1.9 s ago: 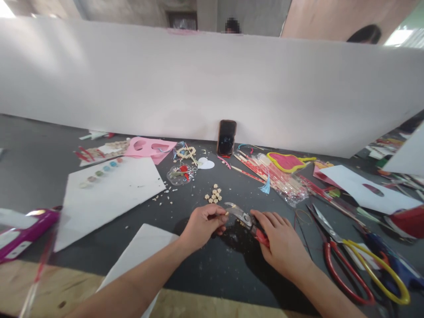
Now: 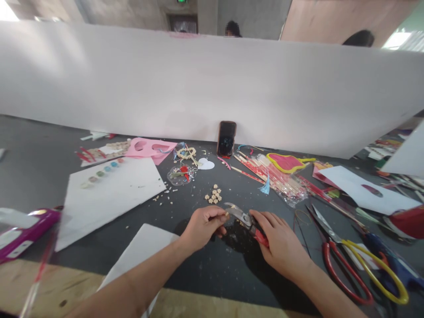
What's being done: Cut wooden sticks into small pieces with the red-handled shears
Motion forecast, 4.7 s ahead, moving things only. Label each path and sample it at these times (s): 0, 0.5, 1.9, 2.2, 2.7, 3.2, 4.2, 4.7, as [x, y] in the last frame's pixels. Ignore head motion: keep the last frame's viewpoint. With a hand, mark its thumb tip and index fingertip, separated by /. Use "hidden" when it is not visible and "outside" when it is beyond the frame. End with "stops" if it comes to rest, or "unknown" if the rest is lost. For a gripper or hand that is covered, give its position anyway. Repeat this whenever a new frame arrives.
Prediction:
red-handled shears: [249, 223] [250, 222] [249, 222] [249, 223] [249, 223] [249, 223] [249, 222] [293, 194]
thin wooden stick: [224, 216] [224, 215] [224, 216] [224, 217] [225, 217] [224, 217] [223, 216] [222, 206]
left hand: [230, 215]/[229, 223] [230, 217]/[229, 219] [230, 217]/[227, 217] [230, 216]/[227, 222] [232, 215]/[229, 222] [231, 215]/[230, 221] [231, 215]/[228, 220] [225, 208]/[225, 213]
right hand: [263, 236]/[250, 213] [262, 236]/[250, 214] [263, 236]/[250, 212] [265, 237]/[250, 212] [263, 235]/[251, 208] [263, 238]/[249, 213] [258, 232]/[252, 229] [287, 204]/[283, 205]

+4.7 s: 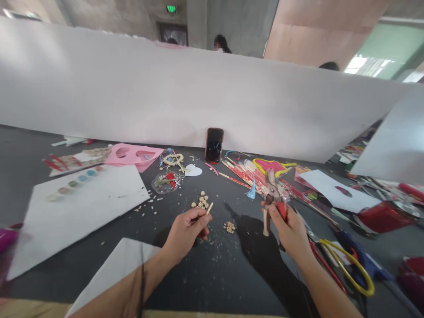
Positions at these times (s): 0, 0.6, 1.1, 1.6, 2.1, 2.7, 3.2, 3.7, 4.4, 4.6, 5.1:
red-handled shears: [274, 198] [279, 200] [242, 220] [237, 223] [235, 225] [235, 226] [236, 229] [236, 229] [235, 229] [236, 229] [240, 223]
thin wooden stick: [207, 213] [211, 218] [209, 213] [210, 219] [209, 220] [210, 219] [211, 223] [211, 223] [211, 223] stops
left hand: [210, 215]/[211, 220] [213, 220]/[213, 226] [211, 215]/[213, 220] [215, 219]/[215, 223] [215, 220]/[216, 222] [215, 221]/[215, 223] [217, 224]/[216, 228] [216, 224]/[215, 228] [216, 223]/[215, 228] [217, 224]/[215, 229] [217, 226]/[218, 223]
right hand: [269, 207]/[266, 208] [276, 204]/[272, 201] [248, 231]/[246, 232] [243, 236]/[242, 237] [242, 237]/[241, 238] [242, 236]/[239, 227] [239, 239]/[237, 221] [240, 239]/[237, 221] [240, 239]/[237, 221] [240, 239]/[238, 221] [243, 233]/[240, 215]

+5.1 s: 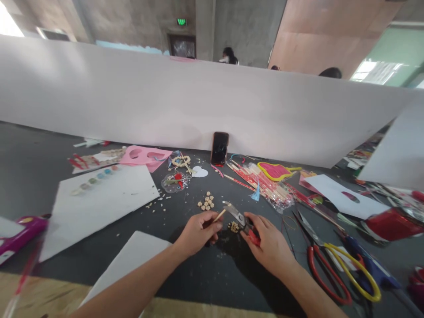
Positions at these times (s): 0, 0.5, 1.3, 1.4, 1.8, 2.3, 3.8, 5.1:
left hand: [221, 223]/[222, 221] [221, 220]/[222, 222] [220, 220]/[219, 230] [220, 220]/[219, 230] [221, 220]/[220, 223] stops

